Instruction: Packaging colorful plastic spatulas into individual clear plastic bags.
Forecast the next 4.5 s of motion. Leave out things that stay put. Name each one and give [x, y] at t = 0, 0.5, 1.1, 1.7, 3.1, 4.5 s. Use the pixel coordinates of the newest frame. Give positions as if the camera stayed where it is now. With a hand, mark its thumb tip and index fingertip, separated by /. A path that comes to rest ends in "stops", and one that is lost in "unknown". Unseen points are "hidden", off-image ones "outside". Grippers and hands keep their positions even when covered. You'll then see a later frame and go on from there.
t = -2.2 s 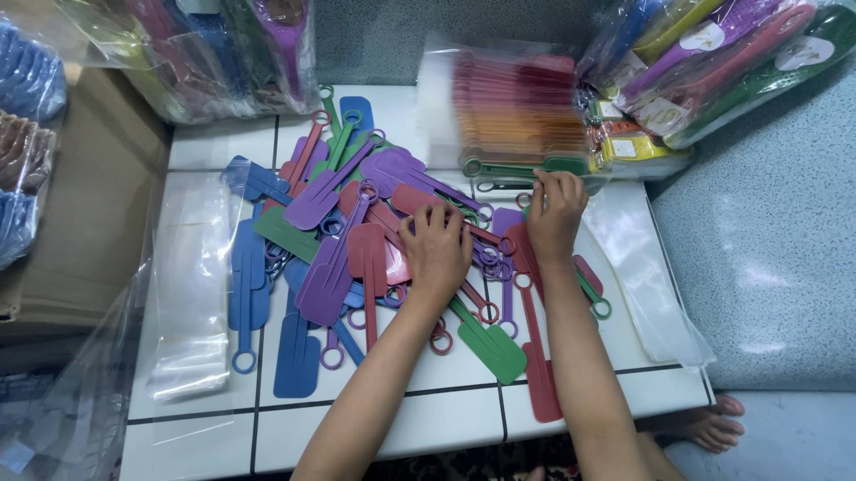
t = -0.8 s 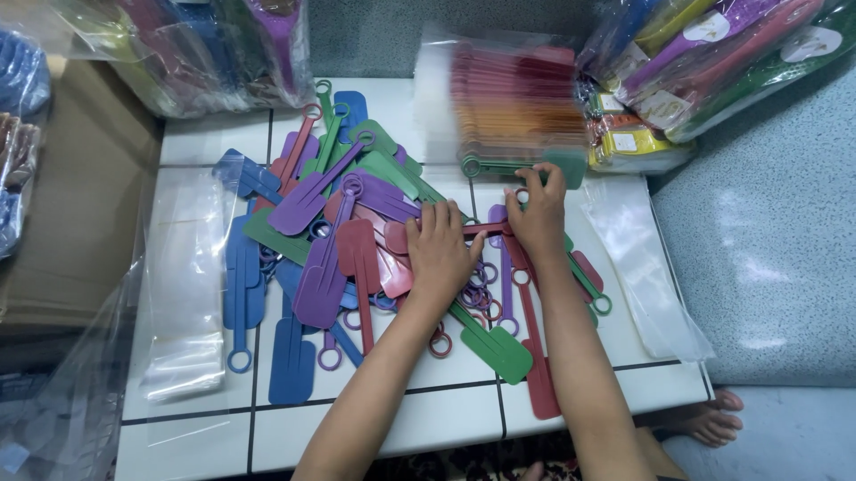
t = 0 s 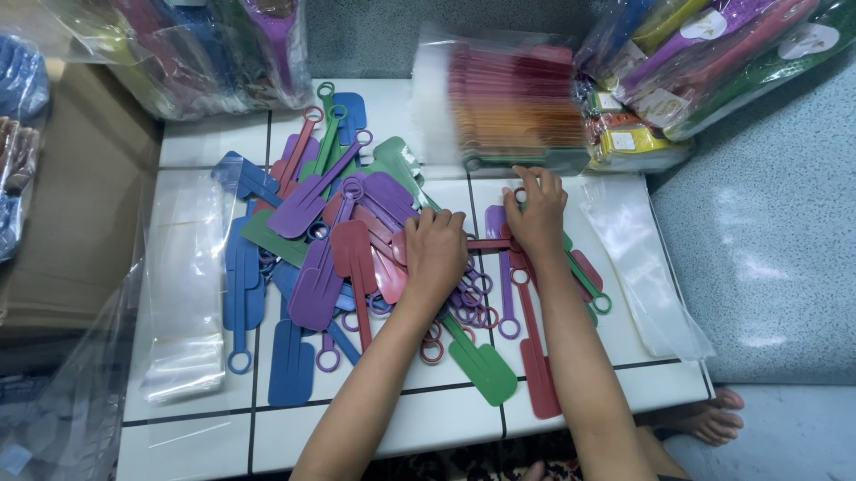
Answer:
green plastic spatula: [416, 190] [417, 194] [415, 196] [482, 178] [483, 185] [457, 195]
left hand: [457, 228]/[463, 219] [437, 221]/[428, 222] [421, 221]/[411, 214] [428, 210]/[403, 189] [417, 192]/[411, 180] [463, 198]/[379, 165]
right hand: [506, 189]/[514, 170] [454, 223]/[454, 210] [449, 226]/[452, 216] [532, 182]/[532, 176] [508, 177]/[551, 165] [527, 182]/[531, 180]

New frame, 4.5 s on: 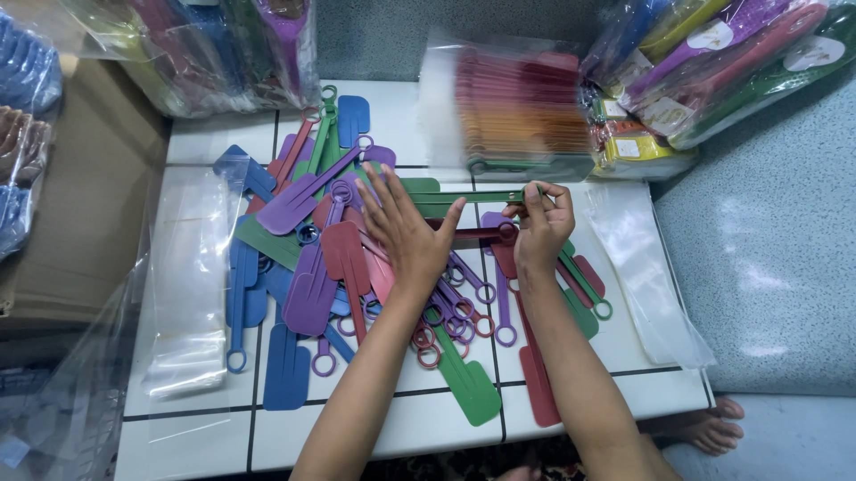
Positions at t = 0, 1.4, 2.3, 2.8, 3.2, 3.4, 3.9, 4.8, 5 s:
green plastic spatula: [461, 198] [476, 189] [493, 184] [477, 186] [454, 197] [453, 195] [462, 195] [463, 197] [456, 204]
left hand: [468, 200]/[386, 166] [476, 212]/[406, 166] [451, 197]/[426, 170] [458, 196]/[400, 165] [467, 202]/[359, 173] [463, 201]/[353, 175] [418, 194]/[381, 174] [446, 195]/[380, 170] [455, 199]/[365, 175]
right hand: [532, 186]/[535, 184] [553, 184]/[557, 184] [520, 177]/[572, 180] [532, 178]/[556, 183] [511, 191]/[537, 198] [507, 196]/[534, 201] [521, 192]/[543, 195] [554, 197]/[550, 197] [550, 213]/[546, 207]

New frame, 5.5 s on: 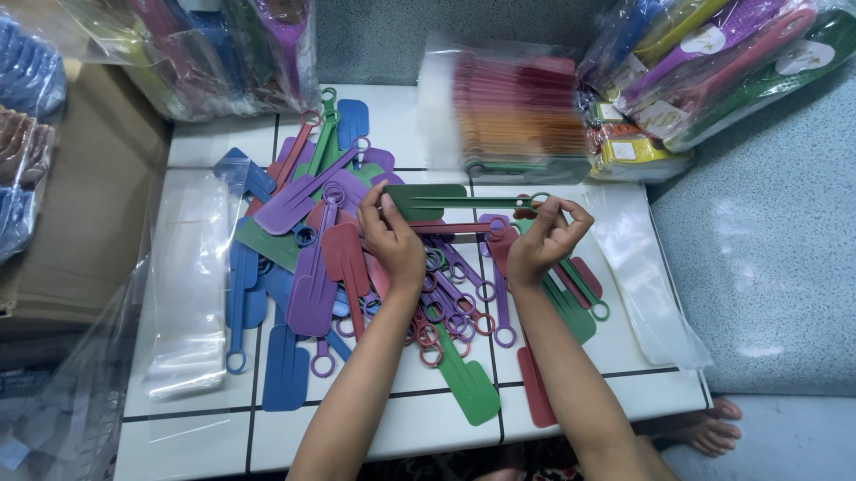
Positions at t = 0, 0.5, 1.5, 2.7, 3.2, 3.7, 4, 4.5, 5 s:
green plastic spatula: [464, 202] [466, 195] [491, 193] [505, 187] [496, 187] [455, 195] [452, 195] [476, 195] [471, 190]
left hand: [387, 198]/[387, 183] [431, 193]/[383, 172] [431, 203]/[426, 175] [470, 211]/[432, 177] [451, 200]/[416, 176] [459, 201]/[372, 175] [445, 197]/[377, 179] [386, 198]/[408, 197] [408, 192]/[409, 209]
right hand: [556, 200]/[560, 200] [554, 196]/[558, 196] [491, 191]/[561, 173] [501, 188]/[587, 167] [559, 184]/[582, 169] [539, 205]/[535, 189] [538, 203]/[534, 189] [561, 193]/[563, 178] [513, 186]/[557, 167]

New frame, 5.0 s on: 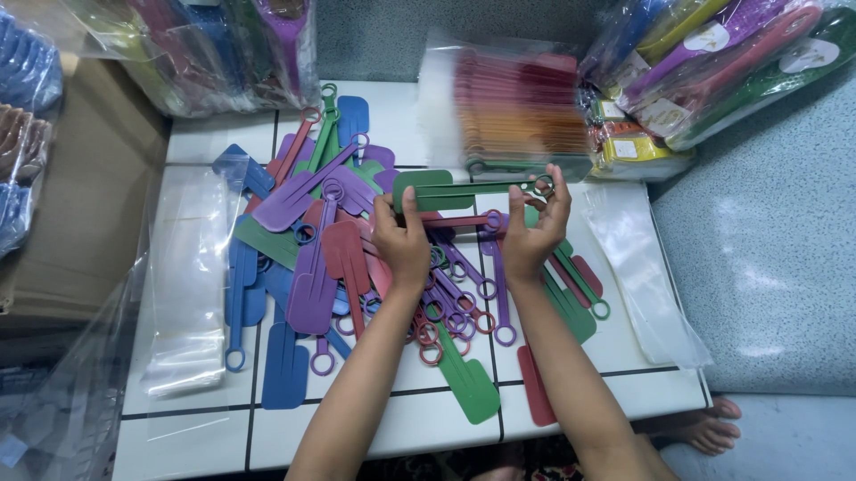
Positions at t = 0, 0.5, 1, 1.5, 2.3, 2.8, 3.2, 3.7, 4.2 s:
green plastic spatula: [472, 188] [471, 195] [475, 194] [468, 190] [468, 189] [471, 226] [476, 229] [482, 194] [447, 188]
left hand: [409, 190]/[409, 207] [459, 197]/[409, 204] [395, 192]/[402, 177] [433, 196]/[401, 189] [430, 194]/[401, 200] [411, 204]/[425, 215] [404, 206]/[426, 225] [456, 205]/[445, 194] [435, 205]/[436, 195]
right hand: [514, 185]/[559, 166] [490, 190]/[553, 172] [526, 188]/[558, 168] [515, 187]/[544, 173] [500, 190]/[528, 200] [538, 198]/[524, 201] [534, 209]/[529, 205] [512, 196]/[528, 193] [569, 187]/[581, 170]

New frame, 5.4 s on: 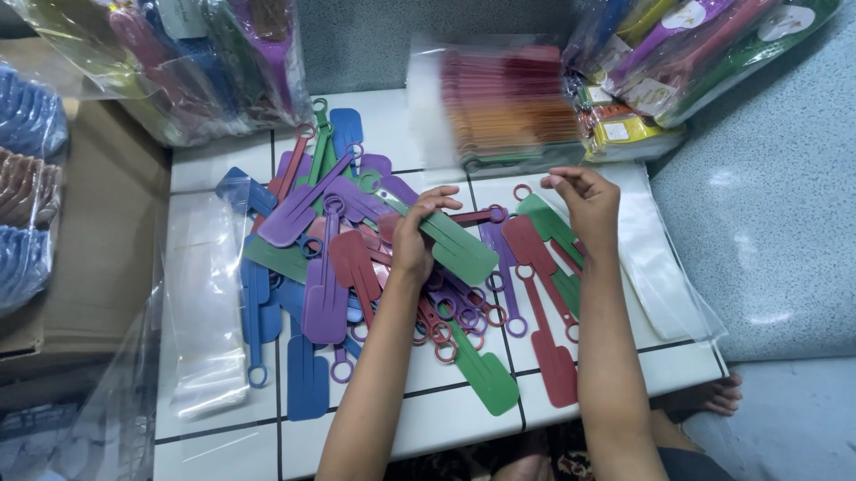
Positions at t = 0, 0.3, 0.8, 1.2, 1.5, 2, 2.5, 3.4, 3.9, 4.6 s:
green plastic spatula: [432, 226] [448, 238] [440, 231] [394, 215] [398, 210] [409, 205] [417, 204] [422, 205] [422, 199] [444, 190]
clear plastic bag: hidden [529, 208] [509, 226] [512, 259] [508, 246] [585, 144] [637, 183] [546, 194] [533, 188] [532, 179]
left hand: [434, 206]/[460, 201] [457, 222]/[487, 211] [444, 208]/[475, 188] [382, 190]/[388, 155] [387, 190]/[395, 157] [413, 190]/[410, 165] [422, 191]/[419, 196] [430, 191]/[426, 195] [422, 188]/[425, 190] [422, 189]/[428, 178]
right hand: [552, 180]/[551, 172] [523, 186]/[518, 175] [500, 223]/[497, 208] [498, 258]/[502, 265] [507, 220]/[506, 229] [581, 170]/[598, 156] [628, 164]/[633, 166] [530, 177]/[532, 193] [519, 182]/[518, 195] [516, 184]/[513, 198]

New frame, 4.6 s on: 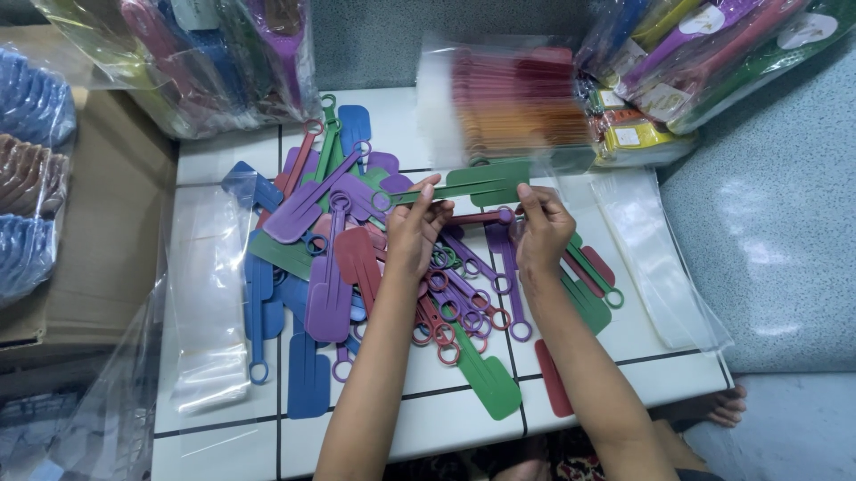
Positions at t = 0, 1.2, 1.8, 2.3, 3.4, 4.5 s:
green plastic spatula: [452, 190] [518, 181] [542, 185] [516, 170] [525, 165] [554, 169]
clear plastic bag: [542, 180] [561, 174] [570, 180] [523, 168] [517, 165] [544, 169]
left hand: [430, 188]/[436, 177] [433, 191]/[432, 178] [450, 198]/[451, 184] [431, 192]/[425, 182] [444, 191]/[439, 182] [432, 188]/[424, 172]
right hand: [525, 186]/[522, 200] [527, 186]/[527, 199] [520, 188]/[516, 194] [584, 173]/[652, 171] [562, 179]/[584, 158] [576, 181]/[579, 167]

